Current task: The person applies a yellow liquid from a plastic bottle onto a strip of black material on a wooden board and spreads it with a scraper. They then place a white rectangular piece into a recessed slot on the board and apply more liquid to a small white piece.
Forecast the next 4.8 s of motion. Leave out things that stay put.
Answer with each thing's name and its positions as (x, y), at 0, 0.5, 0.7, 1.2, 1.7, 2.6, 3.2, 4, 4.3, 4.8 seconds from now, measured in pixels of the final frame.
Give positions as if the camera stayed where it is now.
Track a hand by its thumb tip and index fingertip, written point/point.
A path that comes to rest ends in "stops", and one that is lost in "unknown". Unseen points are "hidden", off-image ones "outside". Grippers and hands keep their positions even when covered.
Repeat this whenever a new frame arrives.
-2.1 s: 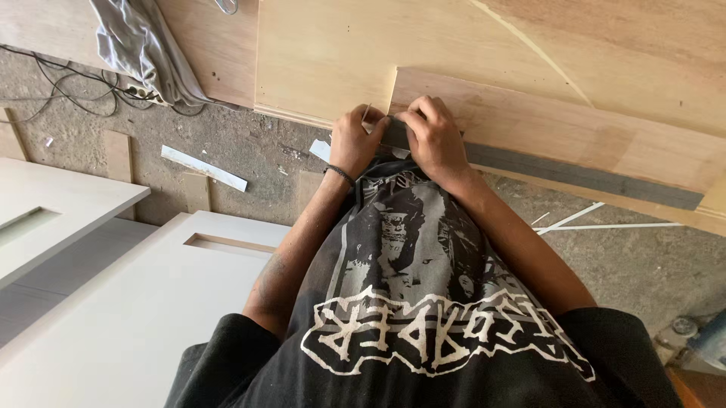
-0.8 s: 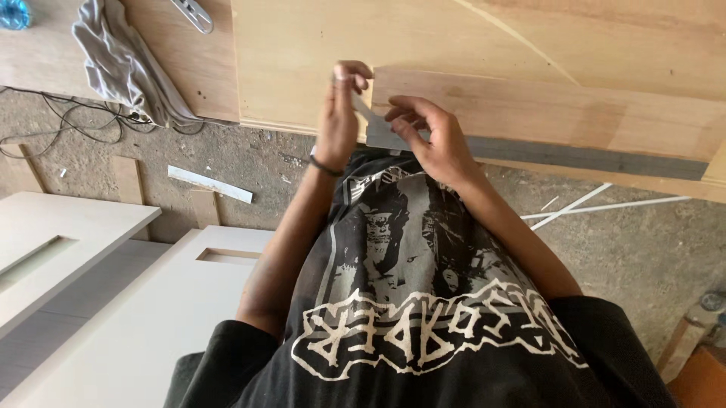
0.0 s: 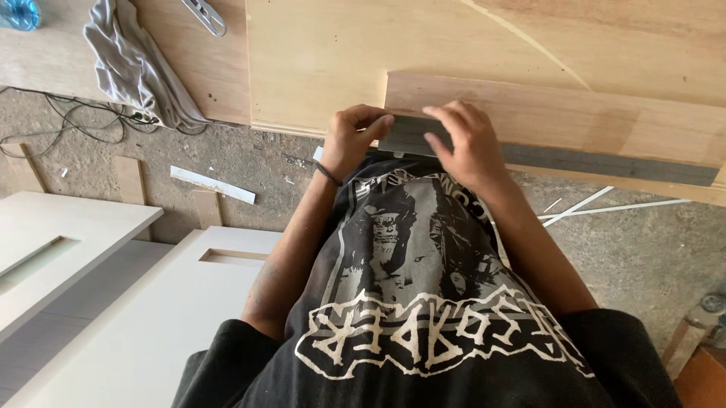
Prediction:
short dark grey laminate strip: (411, 122) (409, 117) (409, 117) (408, 116) (413, 119) (428, 121) stops
plastic bottle of yellow glue: hidden hidden hidden hidden hidden hidden hidden hidden (652, 108) (640, 230)
left hand: (392, 120)/(391, 114) (379, 113)/(381, 111) (380, 115)/(381, 112) (382, 115)/(379, 115) (382, 117)/(378, 115) (404, 135)/(408, 127) (403, 131)/(406, 127) (398, 81)/(390, 87) (580, 154)/(633, 2) (617, 280)/(629, 233)
right hand: (428, 130)/(426, 110) (422, 122)/(418, 110) (424, 120)/(419, 109) (418, 123)/(415, 113) (439, 118)/(432, 115) (459, 144)/(450, 134) (461, 132)/(451, 128) unknown

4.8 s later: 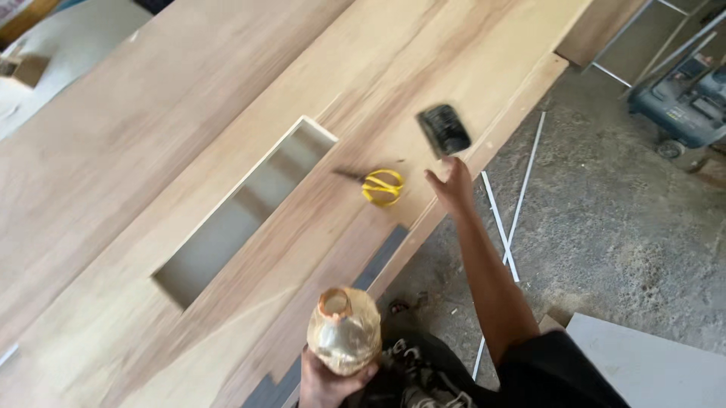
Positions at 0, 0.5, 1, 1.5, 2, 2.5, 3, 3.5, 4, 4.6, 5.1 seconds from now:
plastic bottle of yellow glue: (344, 331) (315, 363) outside outside outside outside outside outside outside outside outside
black scraper: (444, 129) (445, 129) (337, 338) (314, 403) (306, 406) (315, 383) (310, 388) stops
left hand: (371, 366)/(351, 333) (326, 368)/(339, 345) outside outside outside outside outside outside outside outside outside
right hand: (426, 172)/(441, 159) (439, 139)/(454, 133) (352, 335)/(346, 325) outside/(319, 393) outside/(328, 365) (309, 394)/(341, 352) (308, 395)/(324, 374) (308, 397)/(316, 385) (309, 391)/(317, 378) (317, 389)/(324, 371) (309, 392)/(314, 378)

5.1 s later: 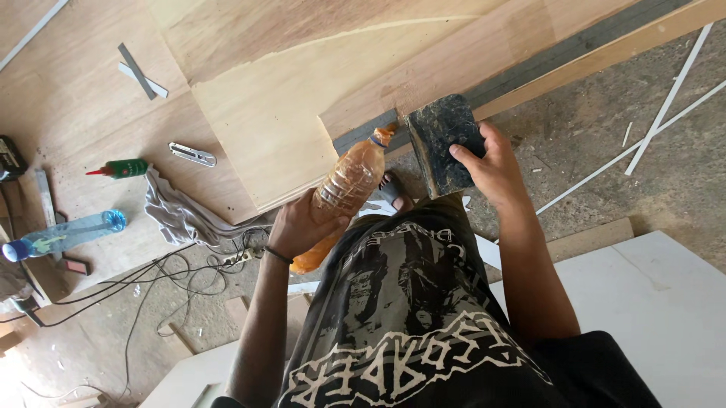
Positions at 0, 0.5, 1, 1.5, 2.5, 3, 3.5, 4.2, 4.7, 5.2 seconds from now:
plastic bottle of yellow glue: (338, 196) (330, 199) (331, 194) (331, 194) (328, 192) (245, 116) (221, 84) (240, 96) stops
black scraper: (446, 145) (450, 148) (450, 148) (442, 141) (435, 149) (420, 147) (375, 148) stops
left hand: (345, 223)/(325, 195) (336, 216)/(313, 192) (333, 216)/(313, 192) (332, 218)/(314, 192) (331, 218)/(312, 193) (290, 155)/(248, 124) (268, 98)/(213, 93) (344, 146)/(336, 146) (344, 147)/(329, 146) (368, 177)/(354, 145)
right hand: (451, 147)/(461, 137) (457, 144)/(483, 123) (470, 151)/(478, 135) (457, 137)/(470, 116) (447, 147)/(455, 134) (422, 162)/(410, 147) (401, 176)/(377, 151) (395, 171)/(373, 149) stops

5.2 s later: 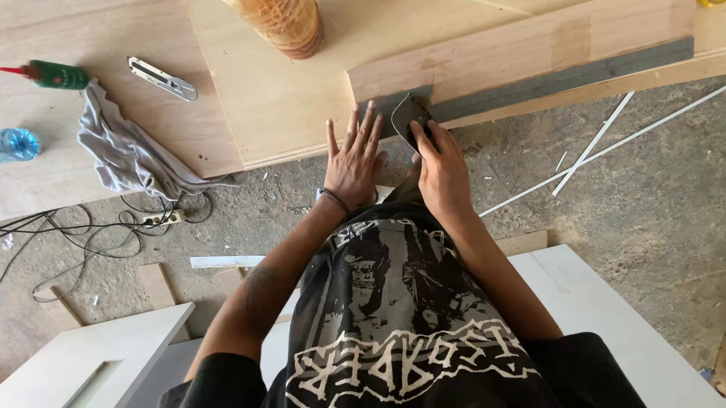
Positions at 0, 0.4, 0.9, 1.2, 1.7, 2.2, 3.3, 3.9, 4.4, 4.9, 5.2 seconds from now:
black scraper: (412, 119) (411, 116) (413, 106) (420, 96) (409, 115) (426, 117) (404, 108) (395, 101) (392, 101) (377, 114) (380, 104)
left hand: (386, 152)/(383, 115) (392, 153)/(385, 111) (389, 156)/(386, 112) (389, 155)/(385, 112) (389, 155)/(386, 112) (388, 154)/(385, 111) (379, 159)/(383, 111) (355, 96)/(370, 85) (366, 74)/(371, 75) (351, 122)/(350, 118) (338, 121)/(343, 122)
right hand: (422, 149)/(413, 123) (420, 145)/(413, 119) (424, 134)/(416, 105) (426, 131)/(418, 104) (426, 145)/(413, 118) (452, 140)/(424, 120) (412, 136)/(410, 111) (405, 140)/(402, 103) (400, 143)/(400, 106) (383, 149)/(377, 111) (389, 144)/(387, 108)

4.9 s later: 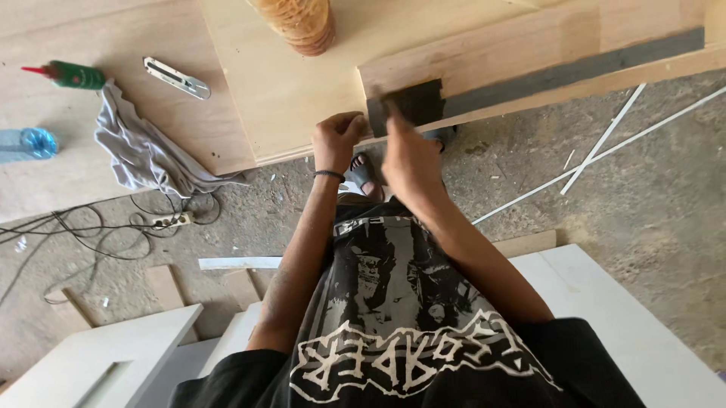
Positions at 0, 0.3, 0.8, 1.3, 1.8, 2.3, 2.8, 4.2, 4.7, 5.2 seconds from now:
black scraper: (389, 107) (391, 98) (392, 109) (400, 114) (427, 139) (471, 112) (467, 110) (504, 116) (534, 98) (536, 97)
left hand: (362, 118)/(361, 114) (349, 116)/(354, 118) (312, 125)/(326, 128) (337, 127)/(347, 126) (344, 124)/(348, 121) (407, 141)/(378, 85) (412, 132)/(392, 61) (415, 134)/(393, 62) stops
right hand: (395, 142)/(390, 104) (401, 138)/(398, 101) (400, 148)/(393, 111) (427, 137)/(408, 110) (464, 148)/(433, 139) (489, 121)/(458, 114) (492, 116)/(453, 111) (527, 121)/(490, 119) (554, 110)/(520, 98) (554, 106)/(520, 98)

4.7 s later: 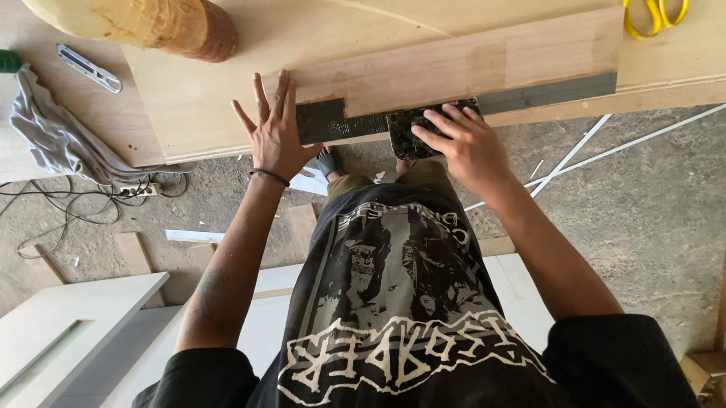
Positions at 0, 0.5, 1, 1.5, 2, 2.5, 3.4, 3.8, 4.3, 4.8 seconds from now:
black scraper: (431, 129) (432, 128) (436, 158) (473, 126) (472, 122) (472, 129) (465, 109) (439, 110) (437, 127) (495, 125)
left hand: (324, 151)/(292, 80) (325, 150)/(291, 79) (325, 150)/(292, 77) (412, 132)/(410, 109) (415, 131)/(416, 112) (416, 131)/(417, 111) (406, 140)/(407, 110) (389, 137)/(383, 112) (390, 135)/(385, 112) (423, 133)/(419, 108)
right hand: (452, 142)/(415, 128) (450, 139)/(415, 128) (464, 158)/(425, 151) (484, 140)/(456, 128) (480, 138)/(456, 125) (485, 143)/(456, 134) (489, 129)/(474, 110) (466, 126)/(448, 110) (467, 141)/(438, 127) (521, 134)/(488, 126)

